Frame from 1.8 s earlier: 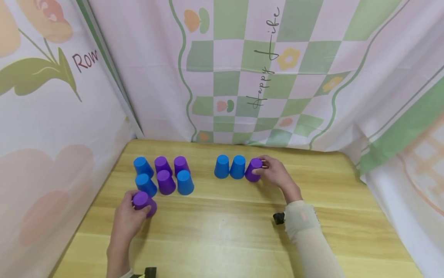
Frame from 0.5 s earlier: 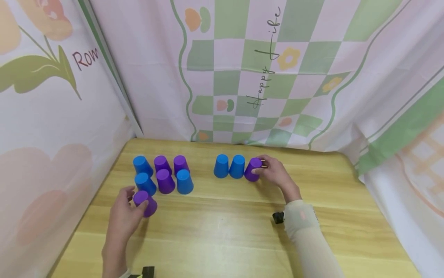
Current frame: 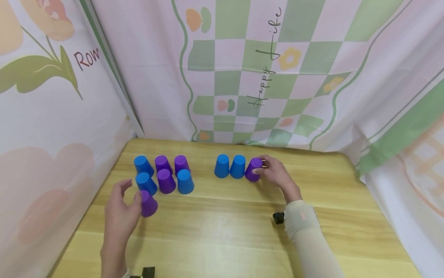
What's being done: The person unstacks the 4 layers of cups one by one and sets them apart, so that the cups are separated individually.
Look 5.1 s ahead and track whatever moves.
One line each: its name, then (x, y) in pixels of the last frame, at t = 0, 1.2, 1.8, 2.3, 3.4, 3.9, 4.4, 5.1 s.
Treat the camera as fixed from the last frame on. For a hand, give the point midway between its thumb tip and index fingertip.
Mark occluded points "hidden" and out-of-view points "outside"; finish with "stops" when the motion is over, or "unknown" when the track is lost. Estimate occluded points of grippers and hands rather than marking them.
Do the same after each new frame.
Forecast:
left hand: (145, 186) (227, 159) (230, 155) (233, 157) (234, 161) (234, 162) stops

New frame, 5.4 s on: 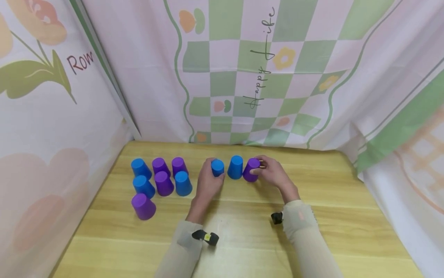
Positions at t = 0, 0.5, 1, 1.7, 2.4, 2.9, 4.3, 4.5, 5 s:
blue plastic cup: (218, 169) (214, 173) (211, 176) (209, 178) (204, 183) (195, 191) (169, 197) stops
left hand: (229, 166) (227, 171) (224, 173) (222, 175) (217, 180) (208, 187) (178, 194) stops

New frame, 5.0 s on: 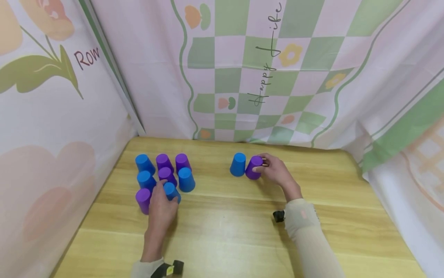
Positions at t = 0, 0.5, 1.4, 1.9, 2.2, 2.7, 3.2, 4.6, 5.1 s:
left hand: (180, 189) (179, 187) (180, 178) (198, 176) (217, 178) (234, 168) (243, 164) (250, 159) (249, 159)

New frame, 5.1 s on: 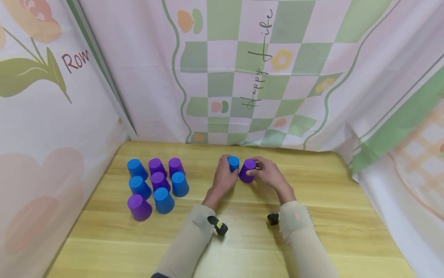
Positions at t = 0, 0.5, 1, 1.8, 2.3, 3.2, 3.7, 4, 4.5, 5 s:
blue plastic cup: (234, 165) (233, 165) (231, 166) (225, 169) (221, 173) (206, 183) (192, 193) (189, 197) (186, 199) (185, 199)
left hand: (243, 162) (242, 161) (240, 163) (235, 166) (231, 168) (217, 179) (202, 188) (198, 191) (196, 194) unknown

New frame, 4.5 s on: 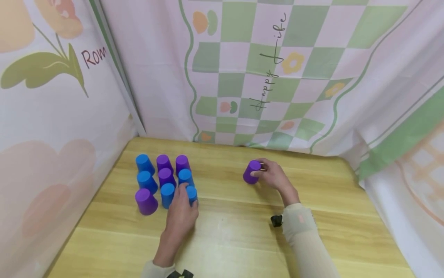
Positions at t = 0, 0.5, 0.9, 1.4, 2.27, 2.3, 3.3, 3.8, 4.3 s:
right hand: (263, 167) (262, 166) (263, 166) (262, 167) (261, 167) (261, 167) (286, 164) (283, 165) unknown

